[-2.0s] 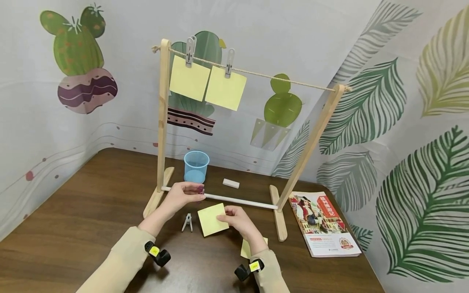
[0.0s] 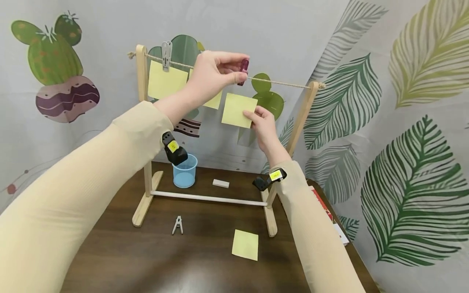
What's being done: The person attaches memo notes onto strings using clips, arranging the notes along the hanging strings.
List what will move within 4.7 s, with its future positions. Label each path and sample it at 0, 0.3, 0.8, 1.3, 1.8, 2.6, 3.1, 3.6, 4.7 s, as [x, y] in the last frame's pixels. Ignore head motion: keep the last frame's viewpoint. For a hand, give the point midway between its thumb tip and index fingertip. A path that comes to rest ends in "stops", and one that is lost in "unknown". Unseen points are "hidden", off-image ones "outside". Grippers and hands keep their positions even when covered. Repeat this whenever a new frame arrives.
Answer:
purple clothespin: [243, 70] [245, 58] [240, 65] [241, 71] stops
yellow memo note: [239, 111] [238, 101] [237, 99] stops
left hand: [250, 66] [250, 52] [247, 53] [247, 59] [246, 63] [245, 64] [243, 62] [239, 78] [204, 162]
right hand: [244, 109] [243, 99] [242, 96] [243, 95] [243, 95] [245, 94] [246, 97] [248, 110] [240, 175]

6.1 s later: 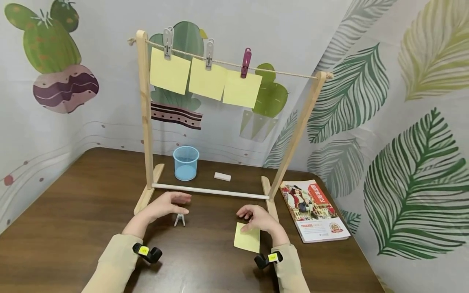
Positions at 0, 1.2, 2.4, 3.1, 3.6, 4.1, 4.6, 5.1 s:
yellow memo note: [247, 238] [241, 231] [238, 229] [237, 229] [238, 226] stops
gray clothespin: [180, 219] [184, 213] stops
left hand: [190, 204] [189, 216] [192, 217] stops

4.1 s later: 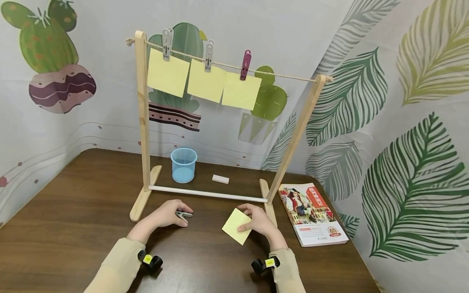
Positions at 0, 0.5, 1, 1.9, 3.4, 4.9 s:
yellow memo note: [237, 226] [237, 228] [238, 229] [238, 230] [244, 199] [271, 123]
gray clothespin: [184, 215] [184, 215] [184, 215] [185, 215] [207, 187] [272, 106]
left hand: [191, 220] [191, 221] [191, 221] [192, 221] [213, 189] [277, 108]
right hand: [238, 220] [241, 222] [241, 223] [241, 224] [250, 195] [281, 120]

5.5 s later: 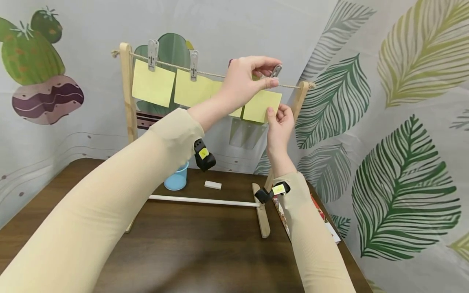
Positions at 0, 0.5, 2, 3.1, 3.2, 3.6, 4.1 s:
left hand: [281, 72] [276, 60] [278, 67] [276, 69] [275, 70] [271, 72] [271, 79]

